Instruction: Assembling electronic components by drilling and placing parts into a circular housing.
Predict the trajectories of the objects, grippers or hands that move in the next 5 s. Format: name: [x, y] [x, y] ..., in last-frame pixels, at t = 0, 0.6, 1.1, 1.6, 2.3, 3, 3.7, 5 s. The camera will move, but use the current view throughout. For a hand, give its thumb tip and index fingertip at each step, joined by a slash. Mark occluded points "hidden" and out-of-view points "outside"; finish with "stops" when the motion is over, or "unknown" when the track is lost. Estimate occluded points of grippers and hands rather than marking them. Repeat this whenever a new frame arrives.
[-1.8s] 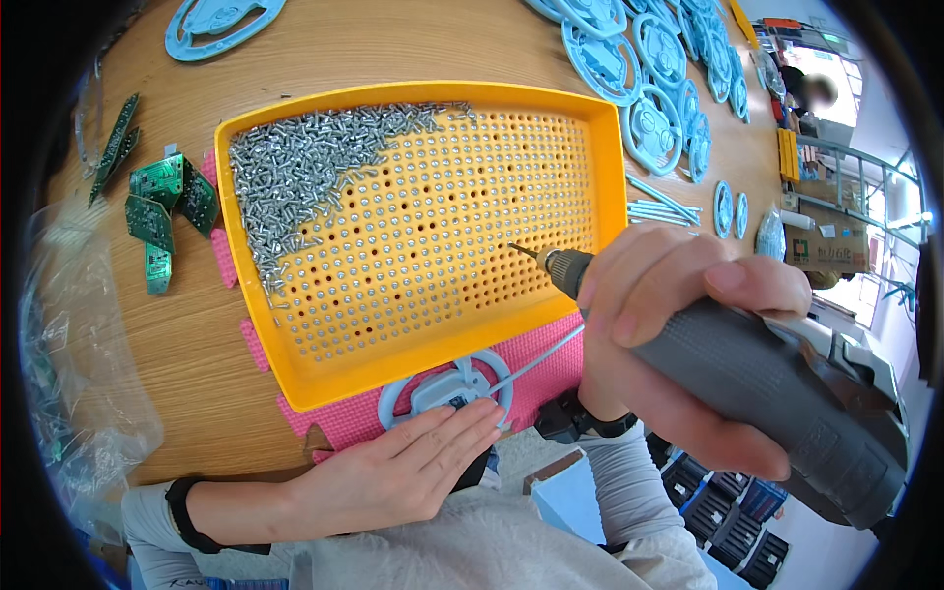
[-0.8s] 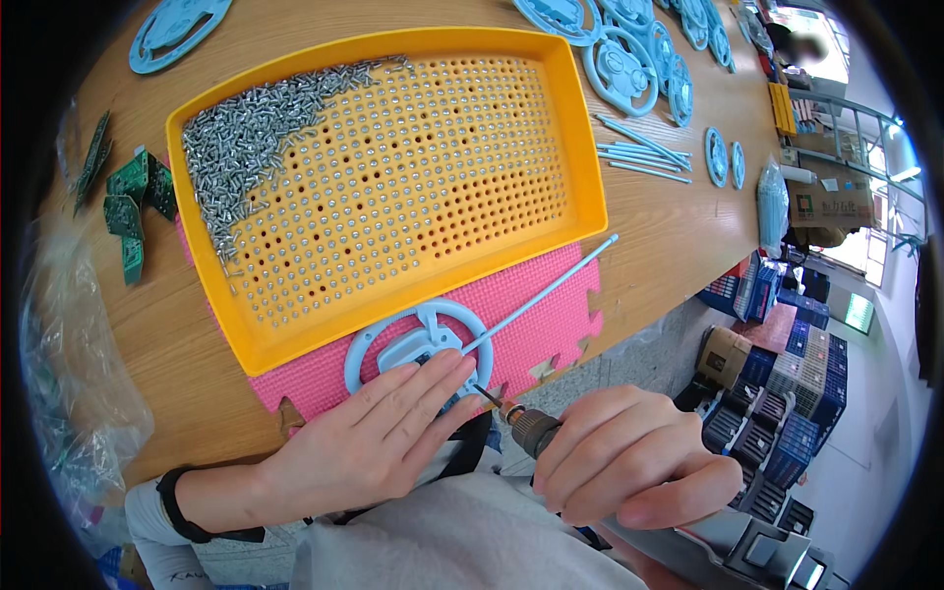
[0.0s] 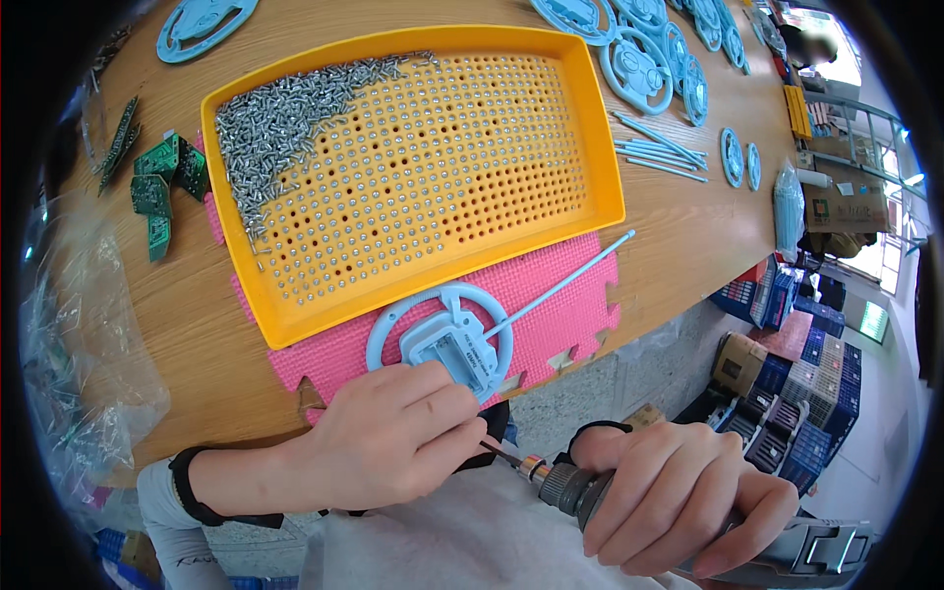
grey electric screwdriver: [693, 531] [672, 510] [635, 516] [684, 501] [752, 211] [755, 218] [579, 542] [559, 528]
left hand: [459, 447]/[465, 429] [451, 434]/[489, 333] [454, 427]/[492, 332] [465, 414]/[493, 335] [459, 403]/[490, 344] [463, 400]/[492, 341] [465, 397]/[490, 344] [467, 397]/[490, 350]
right hand: outside/[711, 578] [646, 553]/[672, 513] [549, 523]/[589, 502] [658, 582]/[582, 491] [822, 367]/[722, 78] [812, 391]/[708, 76] outside/[476, 475] outside/[421, 481]

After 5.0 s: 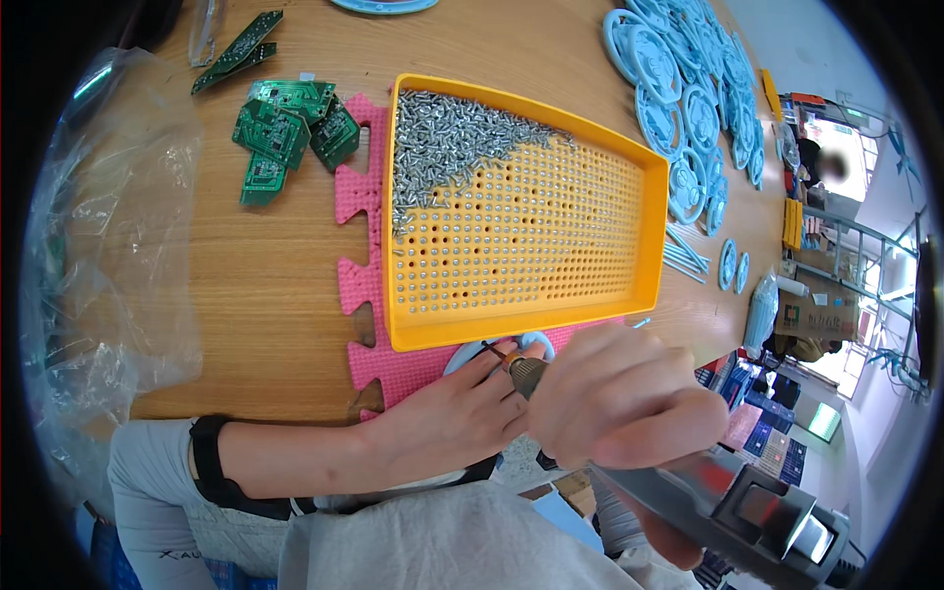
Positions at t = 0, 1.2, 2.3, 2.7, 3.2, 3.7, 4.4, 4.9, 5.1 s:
grey electric screwdriver: [679, 479] [731, 412] [611, 546] [600, 542] [726, 472] [730, 395] [701, 536] [640, 553] [621, 554]
left hand: [497, 423]/[526, 387] [499, 427]/[540, 384] [507, 433]/[556, 392] [504, 425]/[549, 395] [498, 443]/[537, 394] [497, 441]/[539, 391] [494, 427]/[540, 397] stops
right hand: [656, 576]/[623, 454] [709, 519]/[717, 336] [539, 546]/[561, 536] [558, 586]/[552, 524] [734, 579]/[770, 465] [725, 504]/[730, 334] [728, 588]/[740, 540] [594, 557]/[601, 542] [568, 557]/[586, 549]

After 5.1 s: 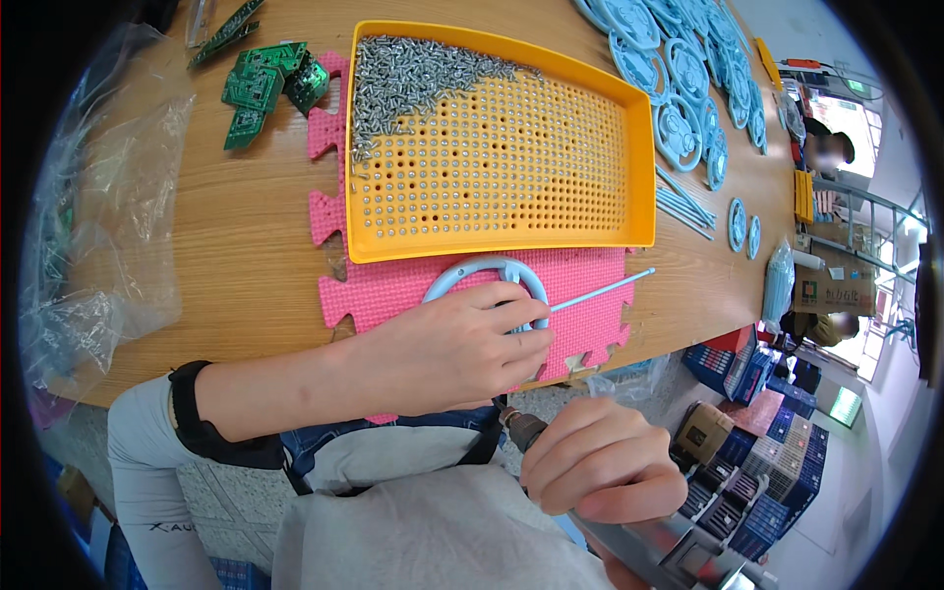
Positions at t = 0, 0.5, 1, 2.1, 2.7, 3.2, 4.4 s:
grey electric screwdriver: [627, 516] [589, 509] [772, 419] [782, 218] [746, 403] [727, 399] [774, 344]
blue circular housing with antenna: [487, 305] [490, 303] [482, 311] [479, 311] [479, 312] [481, 312] [265, 476]
left hand: [488, 385]/[539, 349] [505, 373]/[535, 347] [486, 404]/[536, 354] [503, 391]/[540, 313] [507, 384]/[545, 327] [511, 383]/[540, 329] [299, 517]/[317, 455]
right hand: [560, 520]/[581, 510] [539, 510]/[548, 505] [812, 527]/[824, 412] [805, 288]/[652, 104] [759, 503]/[743, 353] [717, 507]/[704, 353] [714, 360]/[681, 235]

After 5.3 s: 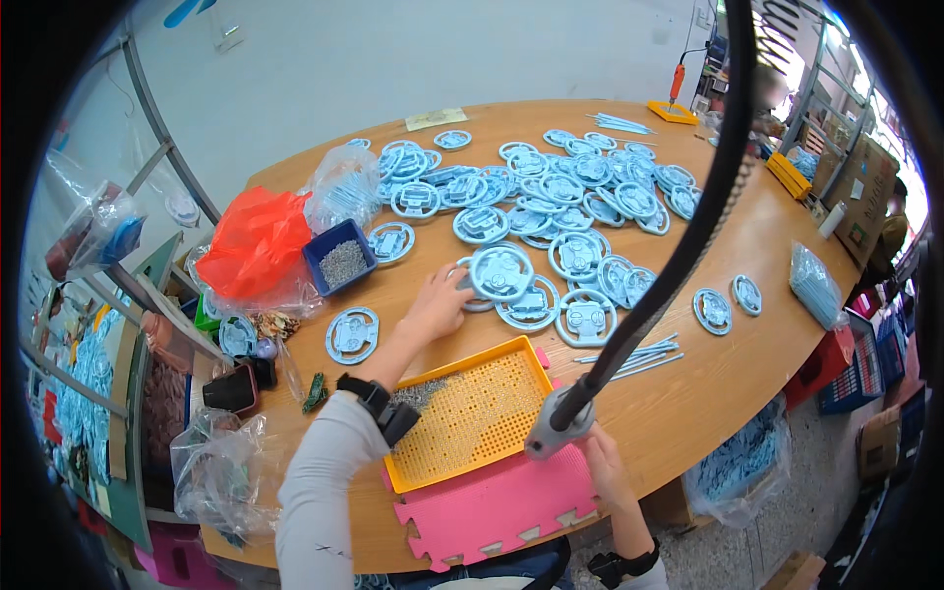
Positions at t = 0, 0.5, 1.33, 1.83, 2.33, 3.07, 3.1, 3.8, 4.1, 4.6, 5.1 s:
blue circular housing: [481, 223] [489, 227] [391, 388] [464, 514] [460, 518] [469, 522] stops
blue circular housing: [481, 230] [490, 233] [433, 278] stops
green and brown circuit board: [339, 428] [339, 428] [339, 428] [339, 428] [342, 424] [376, 497] [376, 496] [449, 523] stops
thin blue plastic rod: hidden hidden [652, 355] [609, 416] [541, 494] [532, 515] [532, 516] [533, 509] [532, 509] [534, 509] [543, 511]
left hand: [455, 308]/[468, 296] [464, 257]/[490, 224] [373, 411]/[353, 360] [472, 547]/[457, 501] [364, 424]/[336, 401] [386, 514]/[380, 495] [382, 510]/[376, 492] [450, 542]/[460, 525] [453, 541]/[463, 522] [471, 547]/[463, 520] [471, 551]/[464, 522]
right hand: [582, 437]/[557, 419] [630, 406]/[627, 403] [625, 381]/[630, 371] [661, 377]/[661, 374] [521, 502]/[514, 487] [493, 526]/[504, 491] [493, 525]/[503, 490] [492, 511]/[501, 489] [491, 509]/[498, 489] [496, 507]/[496, 489] [525, 526]/[509, 511]

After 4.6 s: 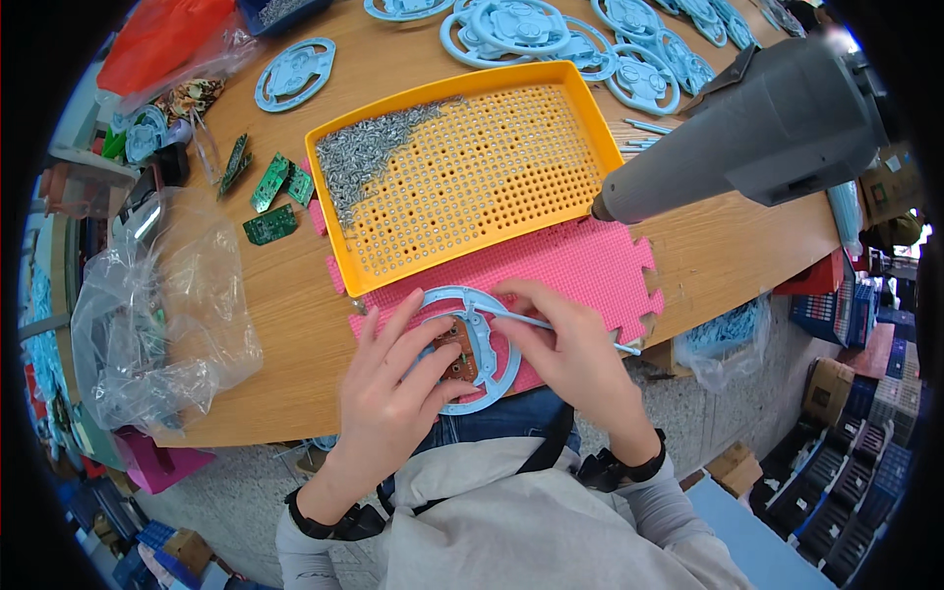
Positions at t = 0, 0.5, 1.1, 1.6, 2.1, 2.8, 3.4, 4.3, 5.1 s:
grey electric screwdriver: [745, 140] [745, 140] [745, 140] [745, 140] [745, 140] [770, 204] [689, 94] [633, 406] [549, 409]
blue circular housing: [457, 350] [458, 350] [461, 350] [461, 340] [466, 338] [474, 344] stops
green and brown circuit board: [450, 354] [450, 355] [455, 352] [457, 342] [464, 338] [470, 343] stops
thin blue plastic rod: [561, 329] [569, 334] [570, 330] [567, 301] [572, 297] [578, 293] [575, 299] [570, 294] [558, 296]
left hand: [463, 388]/[452, 347] [463, 394]/[454, 350] [468, 391]/[458, 344] [472, 383]/[460, 335] [477, 376]/[467, 330] [478, 387]/[466, 341] [483, 391]/[469, 344] [486, 386]/[474, 336] [482, 382]/[469, 333]
right hand: [503, 324]/[502, 293] [541, 354]/[521, 330] [549, 348]/[527, 328] [535, 325]/[530, 303] [546, 320]/[537, 291] [855, 265]/[731, 110] [752, 143]/[616, 43] [588, 482]/[596, 374] [481, 427]/[486, 377]

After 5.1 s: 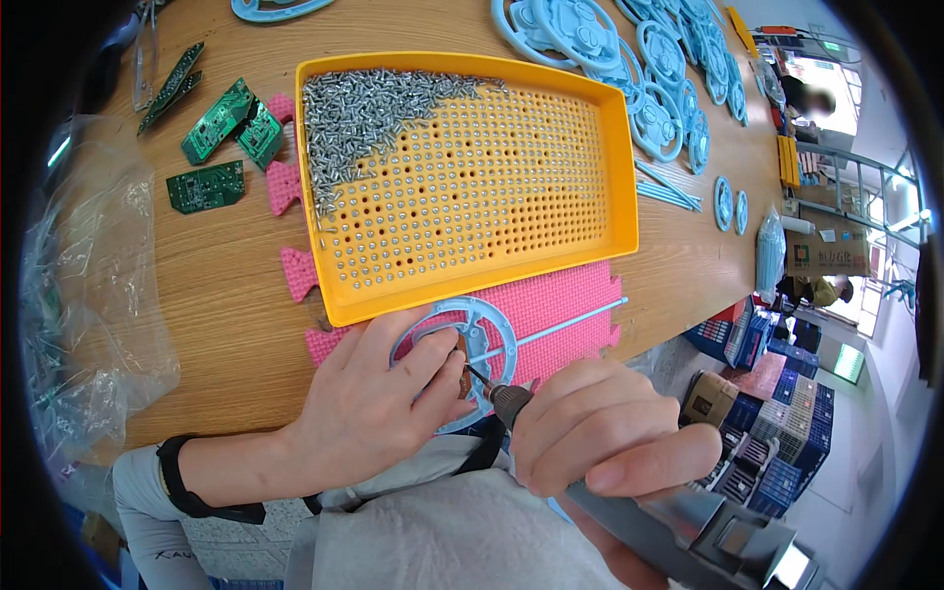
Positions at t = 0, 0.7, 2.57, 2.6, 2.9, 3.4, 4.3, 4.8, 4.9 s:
grey electric screwdriver: [649, 501] [783, 305] [626, 550] [622, 549] [598, 553] [566, 547] [761, 262] [788, 347] [750, 436]
thin blue plastic rod: [549, 330] [559, 330] [557, 349] [555, 349] [552, 349] [554, 346] [559, 338] [561, 338] [551, 336]
left hand: [452, 408]/[447, 358] [453, 413]/[453, 365] [463, 407]/[484, 355] [463, 407]/[483, 354] [463, 406]/[482, 356] [467, 405]/[484, 352] [456, 412]/[473, 358] stops
right hand: [572, 517]/[587, 476] [816, 412]/[811, 220] [583, 568]/[595, 545] [577, 566]/[595, 543] [540, 569]/[572, 545] [508, 559]/[530, 545] [786, 337]/[747, 177] [824, 448]/[838, 295] [780, 542]/[788, 433]

